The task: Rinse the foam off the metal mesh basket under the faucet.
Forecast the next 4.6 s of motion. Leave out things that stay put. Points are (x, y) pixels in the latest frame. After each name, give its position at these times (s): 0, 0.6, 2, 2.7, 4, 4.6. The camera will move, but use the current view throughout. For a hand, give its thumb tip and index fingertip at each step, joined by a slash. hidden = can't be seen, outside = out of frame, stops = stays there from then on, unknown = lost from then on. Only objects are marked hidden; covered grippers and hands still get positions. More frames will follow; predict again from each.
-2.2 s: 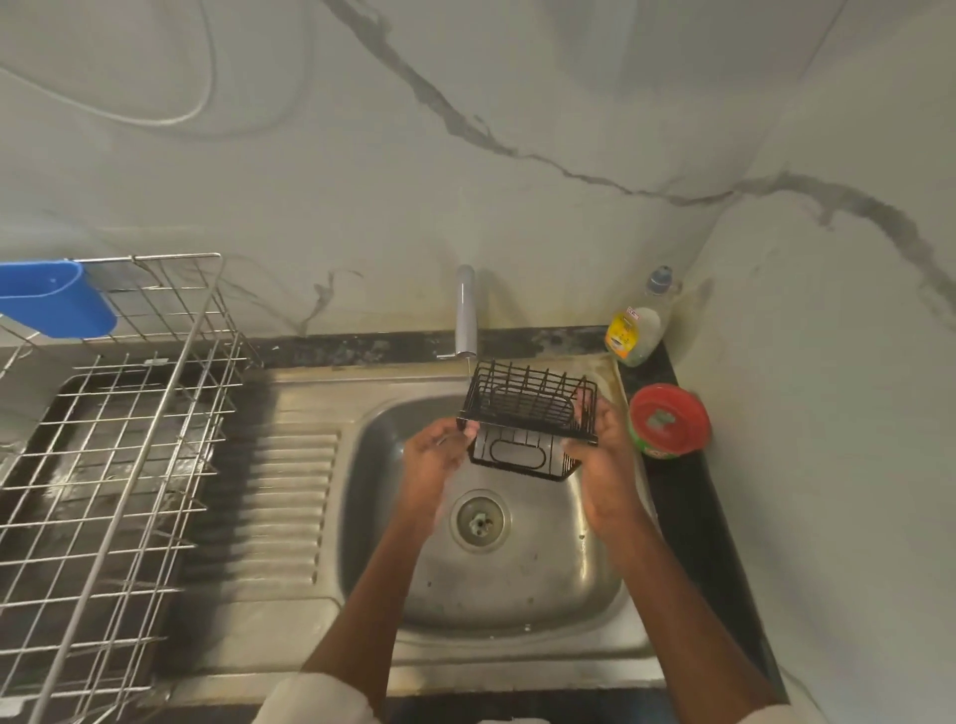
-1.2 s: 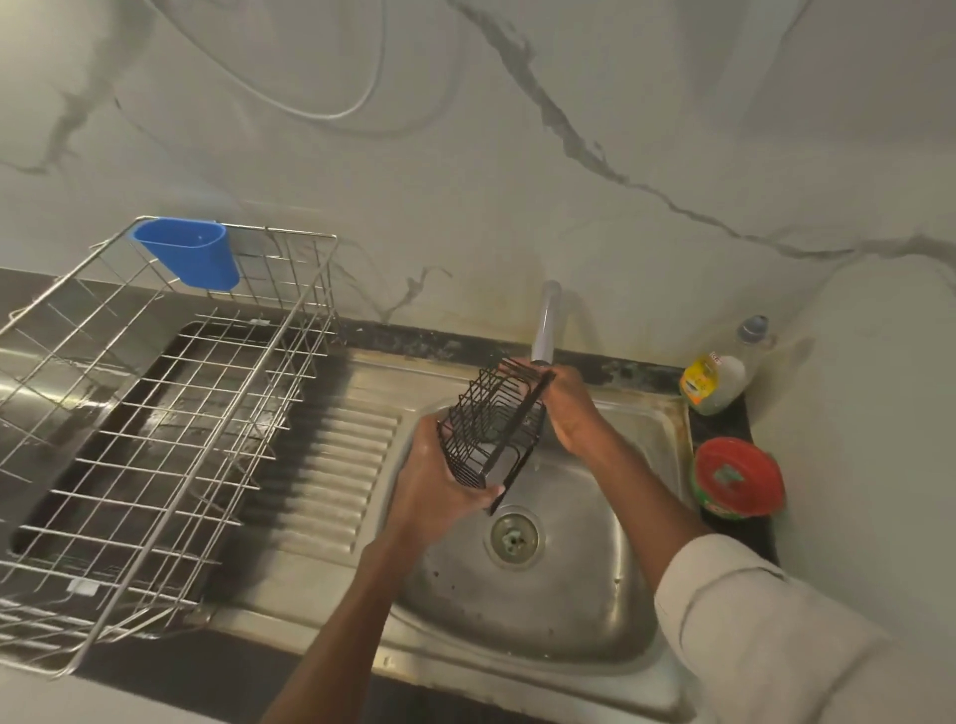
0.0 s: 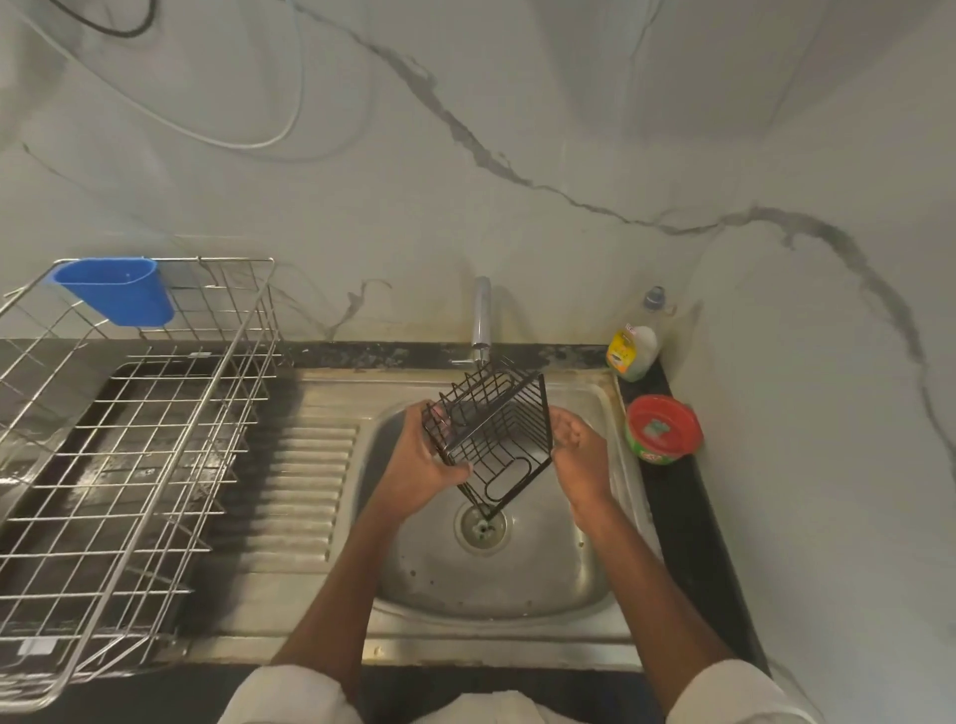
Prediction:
black wire mesh basket: (490, 437) (465, 454) (443, 453) (488, 478) (519, 415) (523, 423)
left hand: (473, 475)/(445, 413) (491, 459)/(429, 461) (340, 439)/(395, 441) (434, 420)/(464, 450) (474, 399)/(492, 374) (489, 405)/(498, 362)
right hand: (555, 442)/(547, 411) (511, 501)/(526, 522) (503, 426)/(497, 444) (539, 420)/(542, 432) (511, 462)/(556, 401) (539, 463)/(566, 392)

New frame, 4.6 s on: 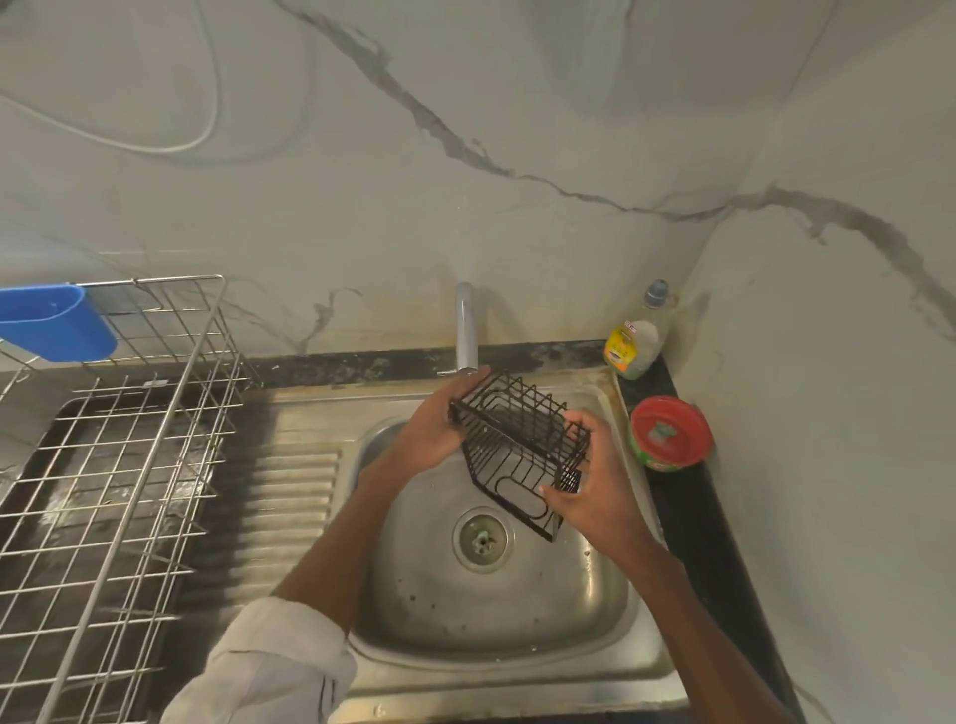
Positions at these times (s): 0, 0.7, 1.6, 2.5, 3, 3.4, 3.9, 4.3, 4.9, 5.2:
black wire mesh basket: (520, 448) (447, 457) (446, 478) (484, 449) (496, 440) (515, 453) (523, 449) (527, 449) (490, 460) (492, 478)
left hand: (481, 428)/(488, 377) (425, 512)/(400, 440) (464, 514)/(399, 462) (429, 443)/(443, 390) (458, 408)/(465, 375) (485, 416)/(505, 389) (474, 433)/(475, 412) (459, 460)/(463, 460) (445, 450)/(423, 419) (487, 461)/(464, 401)
right hand: (540, 494)/(566, 414) (483, 421)/(459, 374) (486, 406)/(469, 395) (508, 382)/(495, 353) (529, 401)/(524, 365) (528, 511)/(551, 427) (503, 467)/(563, 423) (581, 445)/(602, 447) (555, 480)/(568, 462) (522, 438)/(530, 382)

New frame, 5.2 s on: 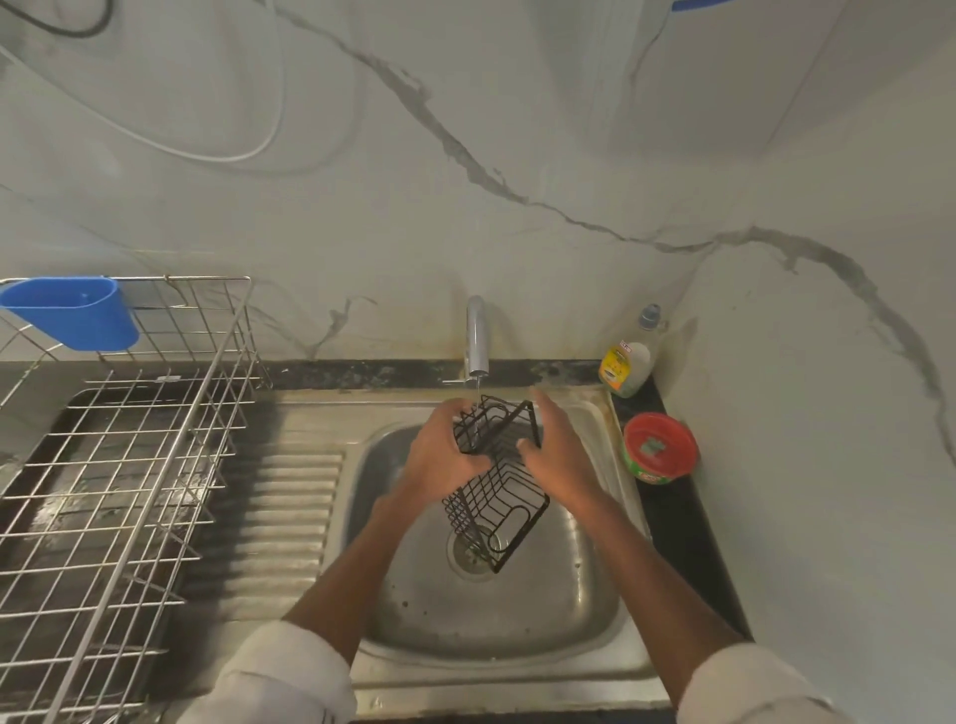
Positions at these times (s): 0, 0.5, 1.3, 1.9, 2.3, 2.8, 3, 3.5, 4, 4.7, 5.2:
black wire mesh basket: (494, 479) (471, 448) (513, 444) (511, 445) (477, 442) (441, 445) (434, 449) (495, 477) (516, 495) (511, 492) (481, 471)
left hand: (491, 462)/(470, 406) (424, 424)/(423, 394) (474, 392)/(488, 384) (466, 425)/(480, 388) (438, 456)/(441, 390) (442, 489)/(392, 438) (447, 491)/(388, 447) (462, 513)/(446, 456) (433, 404)/(440, 401) (427, 372)/(437, 389) (420, 451)/(448, 461)
right hand: (524, 443)/(533, 391) (499, 407)/(494, 391) (537, 448)/(562, 402) (546, 463)/(555, 406) (527, 439)/(518, 381) (462, 389)/(459, 385) (452, 393)/(444, 385) (532, 477)/(515, 422) (548, 515)/(554, 472) (534, 506)/(557, 475) (483, 534)/(518, 468)

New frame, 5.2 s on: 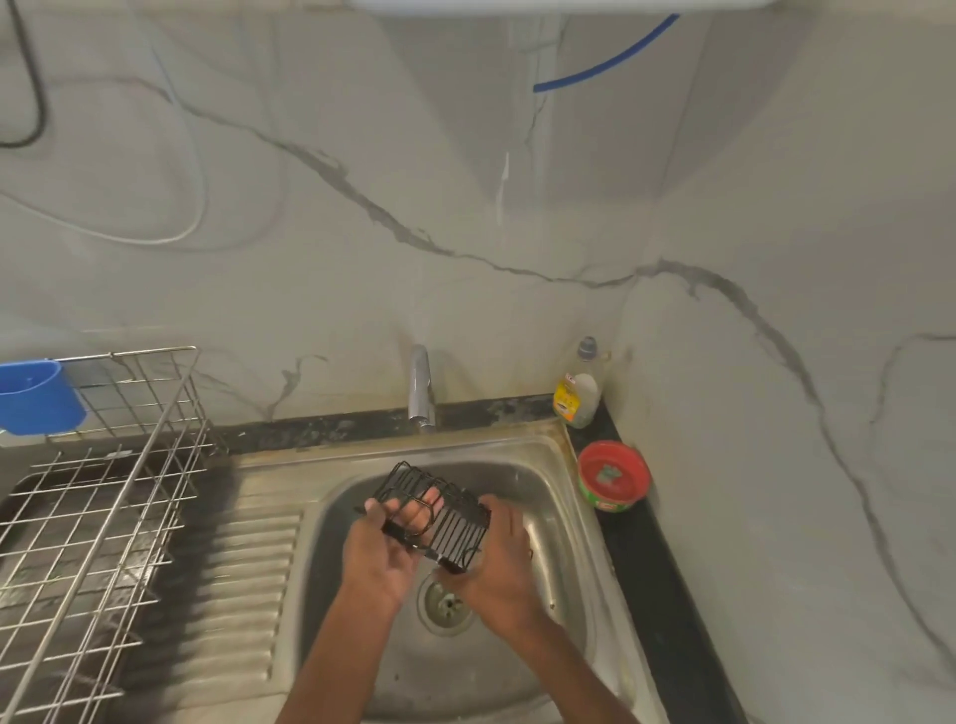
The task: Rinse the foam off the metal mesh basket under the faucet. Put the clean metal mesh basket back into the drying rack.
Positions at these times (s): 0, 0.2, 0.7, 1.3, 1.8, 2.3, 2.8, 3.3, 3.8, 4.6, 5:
black wire mesh basket: (430, 517) (430, 536) (435, 543) (439, 544) (437, 559) (425, 579) (418, 586) (419, 577) (424, 612) outside outside
left hand: (369, 502)/(395, 509) (344, 527)/(366, 527) (333, 510)/(367, 547) (369, 546)/(361, 533) (375, 551)/(359, 535) (359, 568)/(340, 563) (370, 598)/(334, 610) (384, 547)/(379, 530) (424, 577)/(377, 544) outside outside
right hand: (432, 582)/(467, 509) (477, 539)/(493, 507) (507, 507)/(502, 513) (520, 535)/(517, 525) (515, 548)/(509, 541) (511, 557)/(518, 538) (451, 575)/(471, 578) (448, 563)/(480, 525) (451, 562)/(481, 549) outside/(85, 378) outside/(34, 456)

